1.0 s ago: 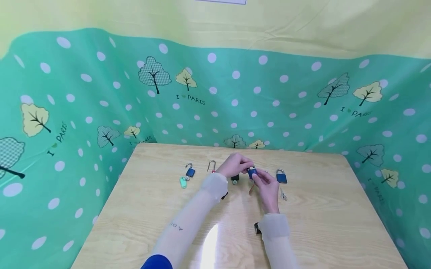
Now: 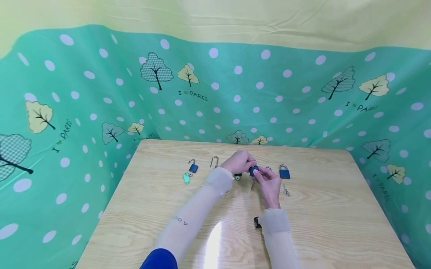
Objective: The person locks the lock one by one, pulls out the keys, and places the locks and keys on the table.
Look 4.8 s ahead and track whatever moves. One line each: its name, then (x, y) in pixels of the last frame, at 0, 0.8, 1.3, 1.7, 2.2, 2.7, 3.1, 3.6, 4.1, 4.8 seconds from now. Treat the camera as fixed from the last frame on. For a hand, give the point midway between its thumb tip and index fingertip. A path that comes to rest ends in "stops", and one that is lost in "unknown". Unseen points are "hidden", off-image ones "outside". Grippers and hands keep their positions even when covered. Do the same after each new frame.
blue padlock: (254, 170) (258, 166) (258, 163) (257, 164) (254, 156) (253, 165) stops
left hand: (255, 167) (258, 162) (260, 160) (259, 158) (257, 153) (255, 163) (254, 165) (247, 163) (240, 170) (237, 173)
right hand: (254, 169) (257, 170) (257, 171) (256, 172) (256, 176) (255, 180) (254, 181) (259, 182) (249, 177) (237, 177)

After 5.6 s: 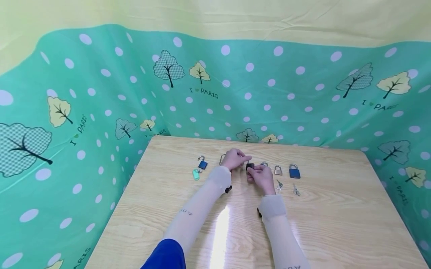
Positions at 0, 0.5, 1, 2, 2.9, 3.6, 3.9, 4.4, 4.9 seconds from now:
left hand: (247, 159) (249, 159) (252, 158) (253, 156) (255, 159) (253, 158) (254, 163) (255, 161) (256, 159)
right hand: (248, 169) (249, 168) (250, 169) (251, 166) (252, 167) (254, 164) (255, 167) stops

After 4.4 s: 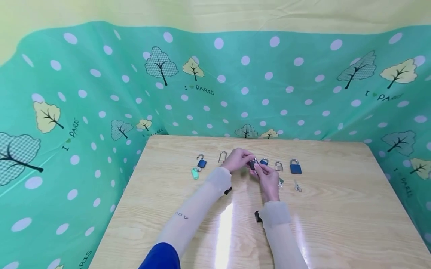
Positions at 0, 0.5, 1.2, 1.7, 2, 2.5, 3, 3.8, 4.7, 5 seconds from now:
black padlock: (252, 164) (253, 162) (248, 152) (248, 161) stops
small silver key: hidden hidden (254, 165) (249, 174) (248, 176) (248, 178) (246, 179) hidden hidden hidden
left hand: (254, 159) (254, 156) (248, 147) (249, 156) (250, 159) (248, 159) (244, 158) (224, 158) stops
right hand: (254, 164) (256, 163) (253, 170) (248, 179) (247, 181) (246, 185) (245, 185) (227, 172) (229, 166) (229, 166)

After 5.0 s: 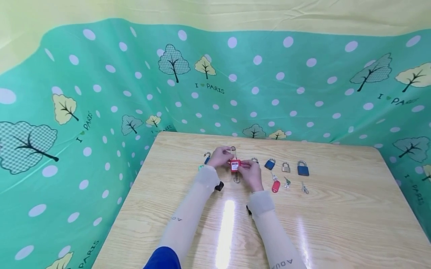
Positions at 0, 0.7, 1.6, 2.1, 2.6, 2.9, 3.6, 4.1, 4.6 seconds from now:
right hand: (237, 165) (236, 163) (237, 164) (236, 167) (233, 170) (233, 171) (235, 174) (232, 182) (231, 182)

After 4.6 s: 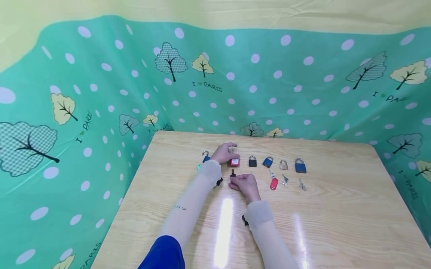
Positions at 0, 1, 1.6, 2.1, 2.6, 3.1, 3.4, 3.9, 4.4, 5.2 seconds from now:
blue padlock: (206, 158) (206, 158) (207, 161) (206, 160) (210, 156) (214, 155) (213, 153) (217, 153) (216, 154) (219, 155)
key with green tag: (199, 167) hidden hidden (201, 171) (209, 167) (211, 163) (210, 165) (211, 166) (211, 167) (216, 167)
left hand: (237, 151) (230, 149) (208, 153) (207, 156) (210, 148) (216, 146) (212, 142) (216, 143) (215, 145) (217, 147)
right hand: (230, 180) (229, 179) (217, 173) (211, 171) (209, 161) (210, 157) (210, 158) (214, 157) stops

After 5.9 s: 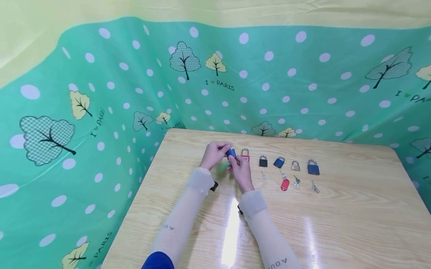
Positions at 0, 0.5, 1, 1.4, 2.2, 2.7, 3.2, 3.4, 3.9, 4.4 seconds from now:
blue padlock: (231, 152) (233, 153) (230, 150) (223, 149) (224, 156) stops
key with green tag: (226, 166) (226, 164) (226, 168) (223, 172) (223, 177) stops
left hand: (229, 146) (230, 146) (226, 143) (223, 142) (225, 150) (223, 151) (223, 152) (222, 150) (221, 147) (224, 156)
right hand: (227, 158) (226, 158) (226, 163) (224, 168) (223, 171) (223, 173) (224, 172) (224, 172) (225, 169) (232, 171)

